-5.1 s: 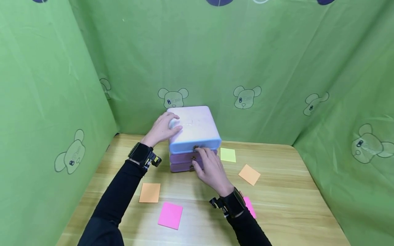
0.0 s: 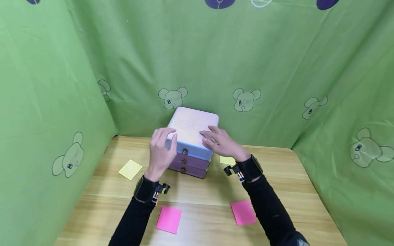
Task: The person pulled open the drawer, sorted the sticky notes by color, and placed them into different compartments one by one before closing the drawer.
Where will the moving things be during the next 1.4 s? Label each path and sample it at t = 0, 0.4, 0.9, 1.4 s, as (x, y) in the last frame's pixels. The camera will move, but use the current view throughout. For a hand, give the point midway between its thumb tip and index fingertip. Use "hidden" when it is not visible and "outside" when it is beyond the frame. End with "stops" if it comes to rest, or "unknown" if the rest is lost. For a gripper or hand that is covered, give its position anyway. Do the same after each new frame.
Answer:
left hand: (185, 134) (191, 151) (195, 156) (196, 157)
right hand: (211, 136) (212, 128) (212, 125) (211, 123)

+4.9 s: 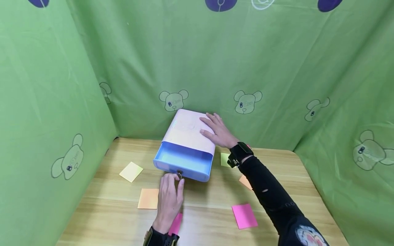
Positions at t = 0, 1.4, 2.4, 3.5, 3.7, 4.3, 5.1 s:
yellow sticky note pad: (131, 172) (131, 172) (131, 172) (136, 171) (135, 172) (132, 171) (130, 156)
left hand: (191, 179) (175, 176) (148, 165) (143, 173) (142, 171) (137, 167) (134, 152)

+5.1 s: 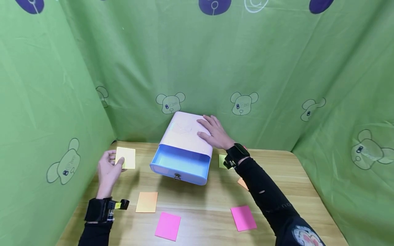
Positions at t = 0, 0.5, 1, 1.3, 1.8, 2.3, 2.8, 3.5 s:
yellow sticky note pad: (126, 158) (128, 150) (136, 144) (144, 144) (158, 146) (170, 152) (175, 154) (179, 159)
left hand: (131, 155) (133, 148) (141, 143) (149, 142) (164, 143) (177, 146) (182, 148) (189, 152)

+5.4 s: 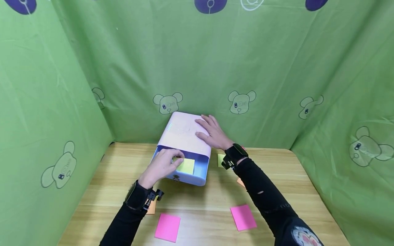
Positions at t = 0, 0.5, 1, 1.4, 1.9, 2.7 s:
left hand: (194, 159) (195, 158) (194, 158) (193, 161) (196, 158) (187, 136)

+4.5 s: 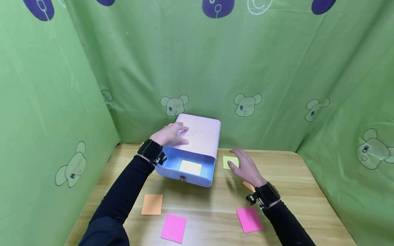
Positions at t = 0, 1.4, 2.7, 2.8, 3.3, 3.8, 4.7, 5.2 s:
right hand: (239, 156) (240, 157) (237, 161) (238, 161) (239, 160) (241, 160) (247, 158) (248, 153)

